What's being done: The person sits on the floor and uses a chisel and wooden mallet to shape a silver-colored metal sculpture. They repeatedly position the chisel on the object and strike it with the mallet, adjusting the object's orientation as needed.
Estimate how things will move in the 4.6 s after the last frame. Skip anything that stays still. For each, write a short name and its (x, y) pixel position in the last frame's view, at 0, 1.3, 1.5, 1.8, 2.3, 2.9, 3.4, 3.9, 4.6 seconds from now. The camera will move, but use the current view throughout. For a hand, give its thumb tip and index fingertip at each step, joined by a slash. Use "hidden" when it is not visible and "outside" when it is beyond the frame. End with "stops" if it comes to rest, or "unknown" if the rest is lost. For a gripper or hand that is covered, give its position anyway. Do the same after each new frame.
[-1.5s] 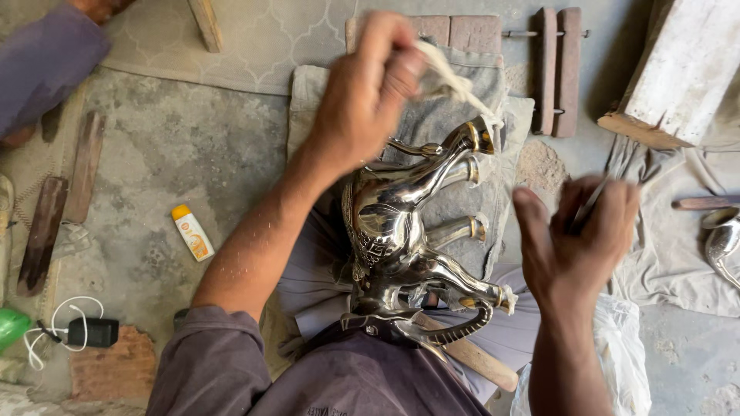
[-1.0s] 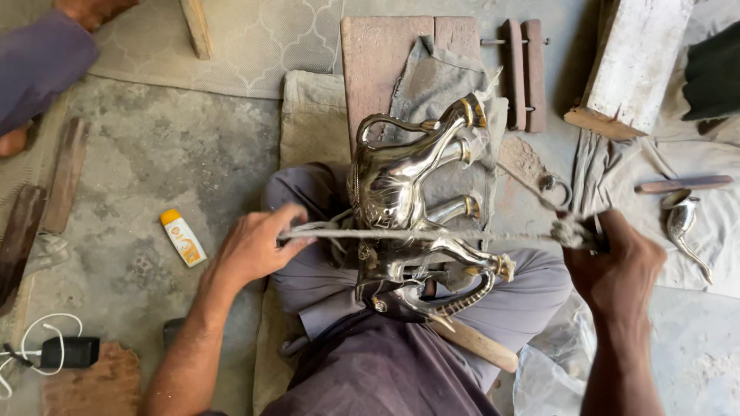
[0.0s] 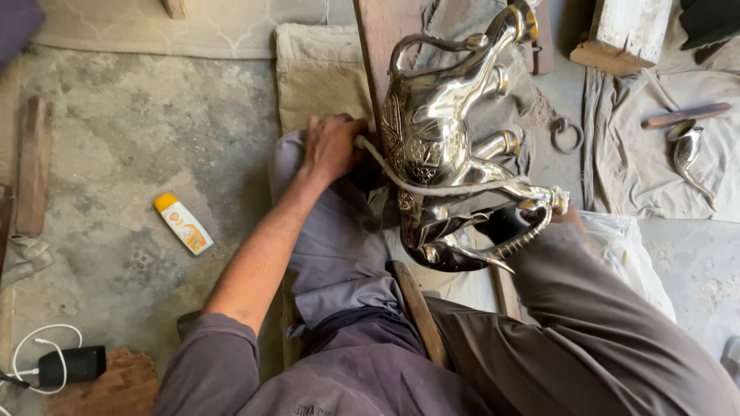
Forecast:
silver metal elephant sculpture: (434, 150) (434, 150) (434, 150) (434, 150) (245, 139) (207, 140) (95, 156) outside hidden
white knotted rope: (434, 191) (220, 159) (220, 159) (220, 159) (220, 159) (188, 200) (80, 190) (81, 262) outside
small chisel: hidden (420, 146) (375, 106) hidden hidden hidden hidden hidden outside
frayed gray cloth: (474, 69) (474, 69) (474, 69) outside outside outside stops
left hand: (359, 138)/(368, 120) (91, 64)/(110, 34) outside outside outside (41, 195)/(29, 183) outside outside outside
right hand: (539, 200)/(544, 183) (405, 153)/(413, 143) (361, 117)/(373, 99) (210, 171)/(246, 126) (196, 181)/(190, 122) (155, 205)/(162, 138) (121, 239)/(122, 174) (54, 301)/(60, 221) outside

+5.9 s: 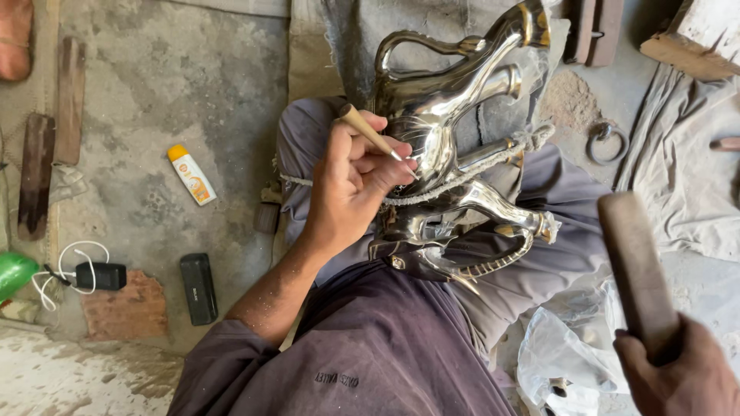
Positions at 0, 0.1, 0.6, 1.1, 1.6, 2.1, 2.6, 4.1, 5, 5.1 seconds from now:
small chisel: (377, 140) (392, 143) (383, 164) (375, 185) hidden hidden hidden (418, 213) hidden hidden
wooden block mallet: (639, 283) (656, 272) (516, 170) (562, 197) (462, 214) (477, 235) (475, 221) (515, 199) (469, 204) (461, 225)
left hand: (402, 166)/(386, 131) (419, 167)/(402, 135) (429, 187)/(423, 172) (404, 200)/(392, 170) (396, 223)/(392, 207) (396, 227)/(393, 216) (395, 227)/(392, 211) (394, 220)/(418, 206) (403, 228)/(413, 218) (403, 231)/(415, 220)
right hand: (611, 338)/(666, 326) (609, 314)/(673, 304) (616, 203)/(625, 143) (622, 250)/(631, 190) (557, 256)/(546, 215) (552, 275)/(547, 228) (562, 281)/(549, 232) (518, 291)/(563, 280) (502, 289)/(540, 288) (507, 287)/(539, 282)

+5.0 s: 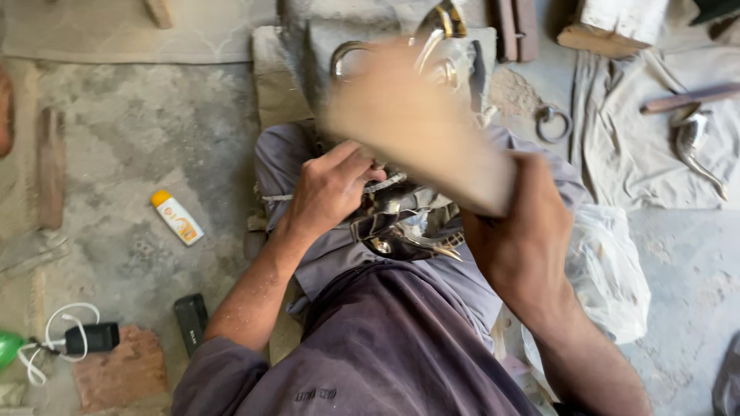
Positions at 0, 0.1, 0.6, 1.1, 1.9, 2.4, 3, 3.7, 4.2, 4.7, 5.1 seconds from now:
small chisel: hidden hidden hidden hidden hidden (404, 173) (383, 191) (381, 192) (379, 194) (383, 191) hidden
wooden block mallet: (434, 139) (434, 164) (433, 157) (445, 153) (434, 165) (470, 159) (486, 149) (432, 183) (440, 173) (418, 170) (424, 199)
left hand: (378, 169)/(383, 150) (379, 172)/(386, 152) (376, 172)/(391, 147) (379, 176)/(392, 147) (378, 176)/(391, 154) (384, 178)/(401, 161) (387, 200)/(384, 183) (387, 200)/(394, 178) (382, 199)/(380, 190) stops
right hand: (474, 183)/(504, 164) (480, 187)/(504, 164) (485, 184)/(503, 176) (489, 191)/(507, 178) (480, 188)/(498, 165) (483, 192)/(503, 176) (459, 229)/(504, 198) (495, 224)/(502, 191) (500, 211)/(511, 186) (458, 207)/(467, 184) (471, 205)/(467, 185)

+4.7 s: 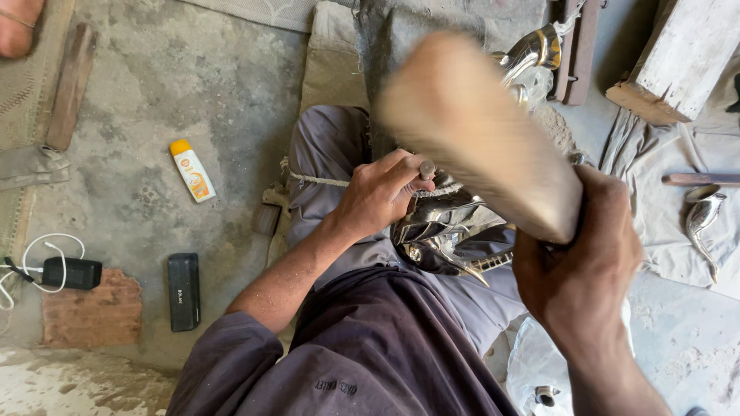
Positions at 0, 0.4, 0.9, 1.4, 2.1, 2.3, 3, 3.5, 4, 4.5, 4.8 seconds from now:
small chisel: (427, 171) hidden hidden hidden hidden hidden hidden (374, 177) (404, 197) hidden hidden
wooden block mallet: (495, 148) (483, 187) (488, 201) (467, 200) (450, 192) (448, 190) (462, 205) (482, 179) (460, 163) (429, 202) (417, 193)
left hand: (421, 182)/(428, 167) (416, 184)/(427, 168) (421, 195)/(433, 187) (415, 201)/(430, 183) (409, 199)/(423, 182) (412, 197)/(426, 187) (405, 197)/(423, 184) (400, 187)/(391, 177) (416, 208)/(410, 199) (411, 220)/(412, 206) (404, 223)/(404, 206)
right hand: (532, 203)/(557, 176) (538, 207)/(546, 180) (544, 229)/(550, 197) (525, 223)/(541, 205) (519, 217)/(530, 198) (531, 209)/(528, 186) (519, 221)/(533, 212) (523, 225)/(544, 196) (514, 223)/(532, 176) (508, 201)/(508, 175) (494, 217)/(489, 173)

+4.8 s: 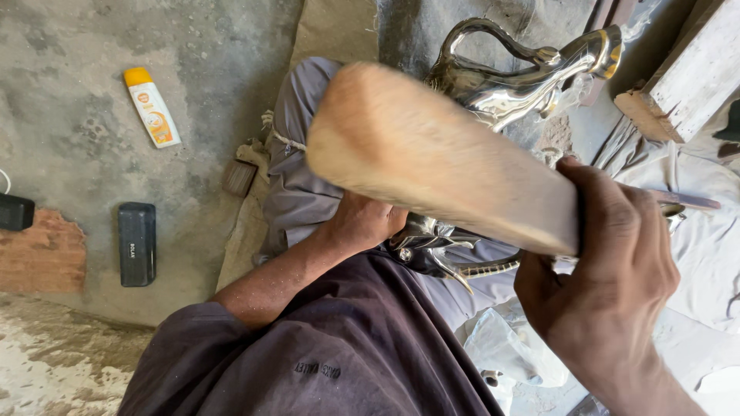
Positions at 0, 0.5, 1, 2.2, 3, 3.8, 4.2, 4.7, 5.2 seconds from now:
small chisel: hidden hidden hidden (438, 158) hidden (431, 175) (425, 178) (418, 182) (418, 184)
wooden block mallet: (462, 168) (441, 181) (450, 186) (587, 174) (524, 200) (555, 189) (507, 200) (563, 205) (533, 208)
left hand: (415, 193)/(419, 174) (408, 193)/(410, 178) (405, 197)/(408, 181) (428, 175)/(438, 149) (418, 185)/(433, 164) (418, 187)/(434, 165) (415, 189)/(433, 174) (409, 189)/(422, 172) (411, 187)/(419, 173)
right hand: (556, 214)/(578, 160) (542, 204)/(556, 169) (532, 208)/(548, 189) (589, 211)/(621, 196) (565, 225)/(580, 207) (546, 220)/(562, 203) (557, 227)/(559, 208) (527, 229)/(555, 213) (522, 224)/(529, 201)

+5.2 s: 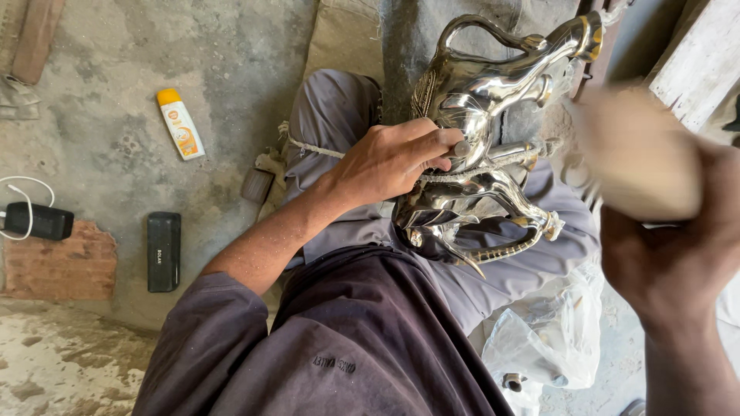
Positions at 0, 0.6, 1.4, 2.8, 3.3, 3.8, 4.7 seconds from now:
small chisel: (458, 150) (465, 148) (466, 155) (468, 150) (463, 153) (462, 160) (441, 145)
wooden block mallet: (642, 156) (590, 164) (619, 166) (692, 176) (610, 154) (613, 182) (575, 122)
left hand: (446, 163)/(463, 127) (450, 162)/(471, 133) (448, 161)/(469, 138) (450, 165)/(472, 133) (449, 168)/(467, 135) (450, 169)/(466, 141) (445, 165)/(448, 140)
right hand: (620, 185)/(638, 144) (638, 169)/(641, 134) (643, 187)/(648, 153) (640, 197)/(651, 170) (616, 191)/(629, 162) (629, 221)/(643, 182) (593, 223)/(648, 180)

